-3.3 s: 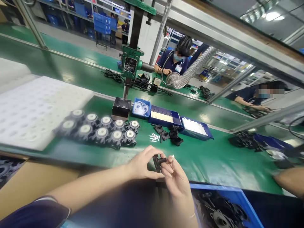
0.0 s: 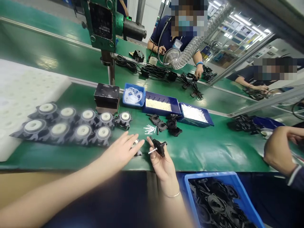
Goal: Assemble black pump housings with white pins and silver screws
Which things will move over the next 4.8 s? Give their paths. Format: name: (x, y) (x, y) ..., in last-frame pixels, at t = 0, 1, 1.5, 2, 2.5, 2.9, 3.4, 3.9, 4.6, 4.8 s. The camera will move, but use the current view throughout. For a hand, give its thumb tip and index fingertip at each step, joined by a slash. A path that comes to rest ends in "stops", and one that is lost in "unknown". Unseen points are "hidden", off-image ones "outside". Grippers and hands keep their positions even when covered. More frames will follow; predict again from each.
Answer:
black pump cover: (159, 148) (141, 142) (138, 144) (136, 148) (136, 151) (153, 152) (175, 156) (183, 155) (226, 136) (227, 131)
black pump housing with cream rotor: (136, 147) (135, 150) (134, 151) (132, 152) (132, 153) (149, 156) (170, 159) (179, 160) (222, 139) (223, 133)
left hand: (133, 152)/(143, 142) (139, 158)/(138, 131) (138, 158)/(141, 142) (137, 159)/(139, 144) (137, 161)/(139, 146) (153, 158)/(155, 145) (167, 158)/(178, 153) (176, 158)/(188, 153) (172, 158)/(177, 150) (173, 159)/(177, 152)
right hand: (163, 144)/(156, 141) (139, 143)/(140, 140) (136, 144)/(142, 147) (135, 147)/(140, 147) (135, 148)/(141, 147) (151, 168)/(152, 155) (169, 167)/(172, 156) (176, 168)/(180, 156) (222, 141)/(225, 136) (223, 134)/(226, 130)

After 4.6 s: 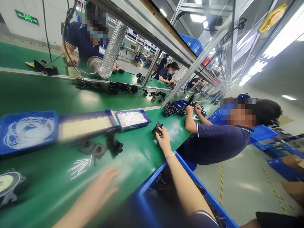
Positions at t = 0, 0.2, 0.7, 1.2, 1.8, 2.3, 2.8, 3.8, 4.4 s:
black pump cover: (158, 129) (158, 123) (153, 113) stops
black pump housing with cream rotor: (157, 132) (157, 126) (152, 116) stops
white shaft pin: hidden hidden hidden hidden hidden hidden (69, 169) hidden (53, 211)
left hand: (115, 187)/(120, 172) (116, 188)/(120, 174) (115, 185)/(121, 176) (114, 188)/(120, 183) (69, 157)/(73, 154) (54, 210)/(63, 199) (66, 132)/(66, 134) (41, 194)/(45, 202) outside
right hand: (157, 133)/(158, 128) (157, 127)/(158, 122) (152, 116)/(152, 112) (136, 118)/(136, 118) (133, 117)/(133, 119) (71, 183)/(68, 168) (75, 175)/(71, 174) (81, 162)/(77, 159) (59, 209)/(62, 205)

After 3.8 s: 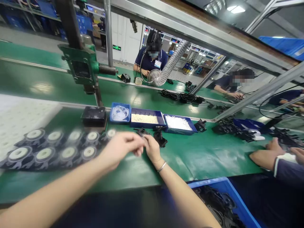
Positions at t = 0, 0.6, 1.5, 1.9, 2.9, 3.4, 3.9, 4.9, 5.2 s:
black pump cover: (141, 132) (141, 132) (141, 132) (141, 132) (141, 132) (141, 132) (141, 131) (125, 163) (124, 161)
white shaft pin: hidden (134, 156) (127, 169) (132, 168) (124, 166) (132, 149) (139, 134) (143, 154) (124, 163)
small cream bushing: hidden (124, 168) (124, 168) (123, 166) (123, 165) hidden hidden (143, 152) (124, 162)
left hand: (147, 138)/(143, 145) (125, 169)/(126, 166) (124, 169)/(124, 170) (122, 166)/(124, 166) (121, 165)/(126, 163) (120, 172)/(127, 166) (125, 162)/(125, 152) (119, 153)/(127, 151) (113, 149)/(124, 151)
right hand: (144, 139)/(141, 137) (137, 156)/(137, 156) (131, 168)/(132, 175) (133, 165)/(135, 168) (124, 169)/(125, 171) (125, 169)/(125, 175) (138, 137)/(137, 139) (139, 159)/(138, 161) (125, 167)/(124, 169)

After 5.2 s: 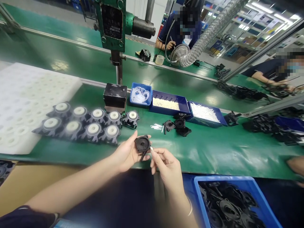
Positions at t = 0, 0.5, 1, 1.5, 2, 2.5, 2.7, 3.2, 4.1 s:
black pump cover: (143, 144) (143, 144) (145, 138) (153, 142) (162, 155) (177, 148) (175, 144) (159, 142) (154, 150)
black pump housing with cream rotor: (132, 118) (132, 118) (132, 118) (132, 118) (132, 118) (150, 148) (152, 153) (149, 151) (147, 154)
white shaft pin: (151, 148) (145, 147) (145, 146) (152, 156) (161, 153) (168, 150) (165, 147) hidden hidden
small cream bushing: (151, 147) (144, 146) hidden hidden hidden hidden hidden hidden hidden
left hand: (138, 132)/(149, 136) (140, 133)/(150, 136) (143, 141)/(152, 136) (151, 148)/(158, 141) (158, 162)/(167, 143) (147, 148)/(156, 138) (153, 164)/(160, 143) (152, 162)/(153, 135) (150, 163)/(155, 146)
right hand: (153, 153)/(151, 154) (147, 152)/(145, 152) (148, 152)/(146, 158) (153, 151)/(154, 141) (166, 153)/(163, 149) (180, 145)/(175, 142) (177, 142)/(175, 143) (159, 143)/(160, 140) (151, 149)/(156, 150)

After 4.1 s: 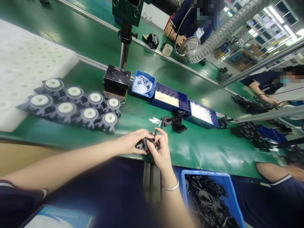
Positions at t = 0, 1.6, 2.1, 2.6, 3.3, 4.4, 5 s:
black pump cover: (152, 142) (232, 144) (230, 123) stops
black pump housing with cream rotor: (144, 145) (229, 146) (228, 124) stops
white shaft pin: hidden hidden hidden hidden hidden (175, 112) (163, 138)
left hand: (146, 153)/(153, 139) (157, 159)/(173, 153) unknown
right hand: (149, 141)/(153, 142) (230, 145)/(234, 143) (235, 123)/(236, 123) (219, 116)/(215, 116) (162, 117)/(161, 119) (175, 113)/(173, 111) (163, 138)/(161, 137)

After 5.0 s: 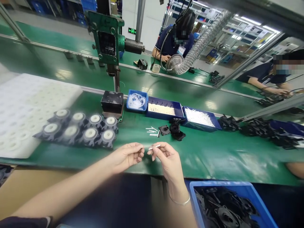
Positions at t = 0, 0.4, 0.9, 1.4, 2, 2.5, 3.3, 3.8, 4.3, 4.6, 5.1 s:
black pump cover: (164, 130) (164, 130) (164, 130) (164, 130) (164, 130) (164, 130) (166, 127) (151, 146) (139, 143) stops
white shaft pin: (155, 147) (144, 146) (142, 146) (141, 146) (142, 145) (146, 147) (169, 124) (145, 151) (142, 148) stops
left hand: (142, 146)/(142, 149) (140, 146)/(138, 149) (139, 144)/(138, 146) (140, 142)/(140, 148) (140, 143)/(142, 147) (144, 145)/(143, 145) (147, 153)/(148, 137) (148, 152)/(152, 136) (132, 136)/(141, 137) (131, 136)/(141, 137) (134, 144)/(141, 136)
right hand: (154, 147)/(153, 146) (149, 147)/(147, 145) (147, 148)/(146, 148) (145, 148)/(143, 147) (146, 151)/(143, 148) (148, 150)/(146, 148) (170, 125)/(169, 125) (148, 151)/(147, 152) (144, 152)/(142, 149) (142, 153)/(139, 150) (142, 152)/(139, 154)

